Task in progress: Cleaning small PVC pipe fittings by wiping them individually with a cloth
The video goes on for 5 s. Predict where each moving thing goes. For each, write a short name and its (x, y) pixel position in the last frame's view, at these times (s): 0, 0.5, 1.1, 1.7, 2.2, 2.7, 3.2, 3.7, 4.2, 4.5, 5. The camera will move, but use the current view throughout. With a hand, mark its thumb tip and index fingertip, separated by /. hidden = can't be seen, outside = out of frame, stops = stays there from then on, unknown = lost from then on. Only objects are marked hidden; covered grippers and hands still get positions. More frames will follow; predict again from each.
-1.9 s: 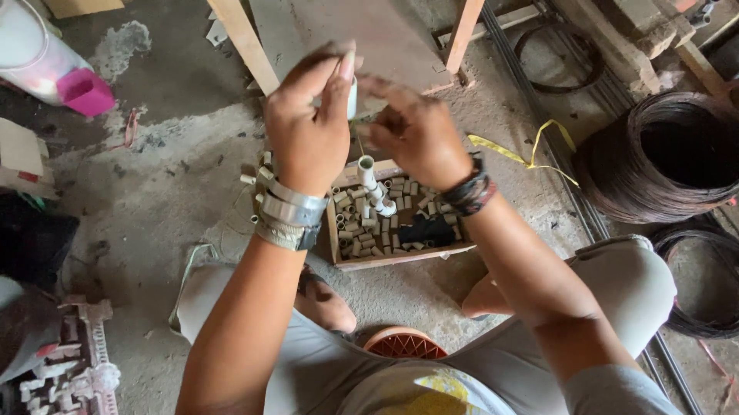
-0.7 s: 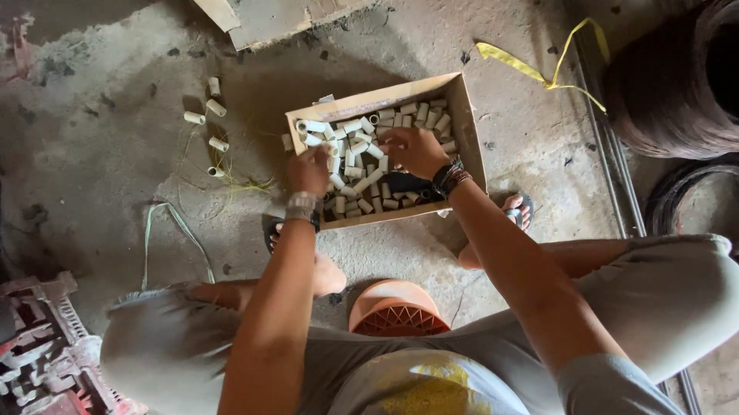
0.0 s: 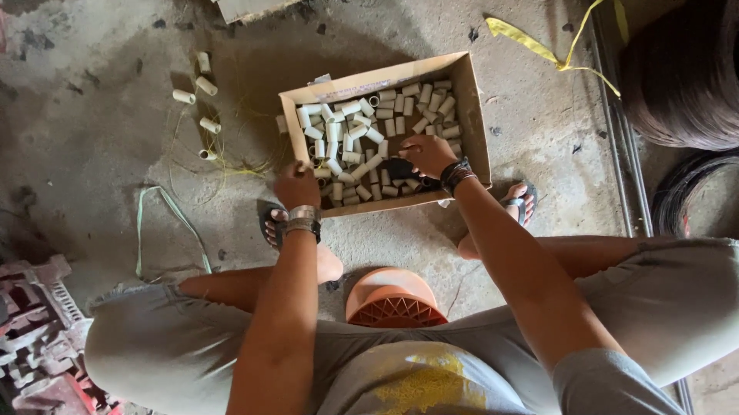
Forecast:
dark blue cloth: (401, 168) (407, 171) (427, 157) (459, 110) (443, 150) (390, 198) (475, 76) (365, 155) (458, 132) (377, 129) (442, 59)
small white PVC fitting: hidden hidden hidden (411, 104) (409, 132) (406, 194) (383, 119) (381, 132) (378, 146) (375, 139) (369, 128)
left hand: (309, 170)/(304, 163) (376, 168)/(374, 164) (405, 150)/(404, 147) (424, 111)/(414, 93) (428, 120)/(418, 57) (403, 198)/(401, 152) (376, 157)/(374, 95) (391, 166)/(401, 152) (373, 151)/(396, 112) (334, 133)/(369, 137) (349, 125)/(374, 118)
right hand: (404, 152)/(405, 146) (415, 179)/(416, 161) (427, 147)/(434, 146) (464, 87)/(469, 71) (468, 112)/(444, 115) (430, 204)/(388, 174) (506, 48)/(492, 21) (372, 182)/(363, 141) (450, 79)/(433, 52) (397, 147)/(392, 115) (437, 60)/(425, 43)

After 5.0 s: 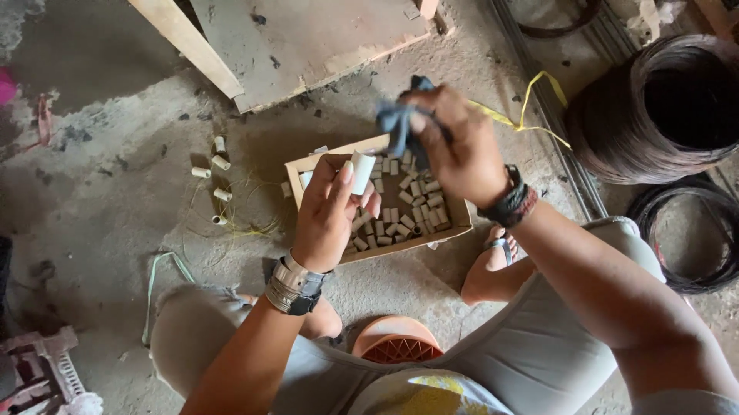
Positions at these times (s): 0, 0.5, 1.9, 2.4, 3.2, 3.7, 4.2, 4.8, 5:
dark blue cloth: (404, 121) (399, 188) (408, 195) (402, 179) (390, 210) (417, 199) (368, 151) (400, 152) (426, 112)
small white PVC fitting: (360, 173) (360, 177) (360, 178) (365, 181) (353, 173) (352, 157) (364, 170) (378, 184) (357, 163)
left hand: (345, 170)/(363, 166) (364, 179)/(362, 170) (377, 191)/(367, 169) (379, 193)/(373, 162) (348, 149)/(358, 176) (368, 162)/(349, 153) (363, 166)/(375, 183) (358, 161)/(391, 174) (344, 153)/(367, 166)
right hand: (404, 123)/(395, 113) (386, 168)/(372, 166) (396, 165)/(370, 158) (393, 174)/(380, 161) (391, 186)/(378, 163) (407, 145)/(391, 132) (398, 186)/(384, 147) (399, 119)/(391, 109) (410, 121)/(416, 98)

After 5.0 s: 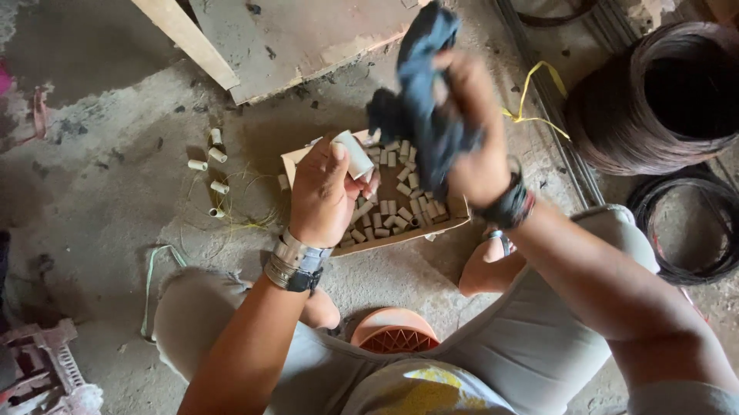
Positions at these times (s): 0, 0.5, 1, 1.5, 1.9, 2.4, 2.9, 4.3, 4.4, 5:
dark blue cloth: (421, 101) (375, 149) (398, 124) (376, 158) (433, 108) (360, 159) (424, 109) (359, 166) (368, 161) (431, 118)
left hand: (339, 144)/(363, 157) (361, 171)/(391, 178) (346, 162)/(365, 179) (350, 162)/(388, 163) (311, 148)/(369, 178) (353, 168)/(371, 164) (327, 148)/(367, 171) (354, 178)/(375, 175) (359, 180)/(370, 186) (354, 158)/(368, 157)
right hand: (405, 111)/(411, 88) (373, 144)/(368, 127) (426, 141)/(410, 102) (372, 172)/(370, 146) (448, 78)/(441, 54) (369, 184)/(363, 144) (446, 107)/(421, 93) (370, 189)/(365, 160) (371, 179)/(368, 151) (460, 105)/(435, 88)

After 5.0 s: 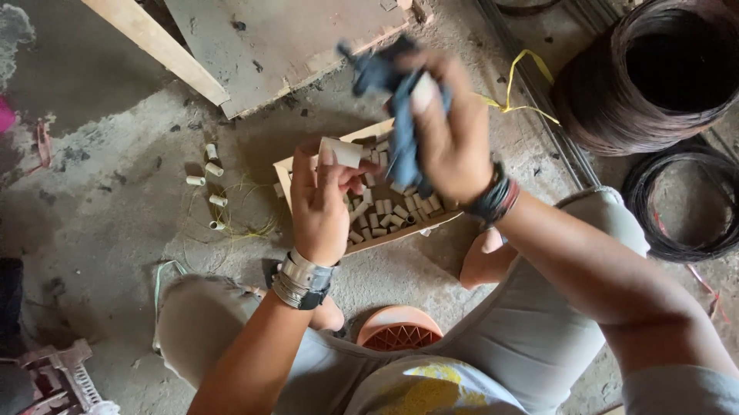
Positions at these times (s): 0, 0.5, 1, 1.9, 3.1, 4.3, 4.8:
dark blue cloth: (398, 110) (341, 154) (387, 172) (354, 158) (365, 169) (405, 157) (401, 188)
small white PVC fitting: (341, 153) (350, 151) (361, 148) hidden hidden (378, 173) (348, 201)
left hand: (332, 155)/(347, 154) (338, 166)/(342, 154) (364, 159)/(358, 127) (332, 167)/(332, 136) (363, 185)/(351, 174) (384, 176)/(380, 180) (355, 207)/(349, 191)
right hand: (423, 94)/(400, 80) (348, 153)/(342, 130) (370, 139)/(364, 128) (355, 168)/(360, 143) (382, 177)/(362, 167) (390, 149)/(387, 133) (356, 231)/(368, 225)

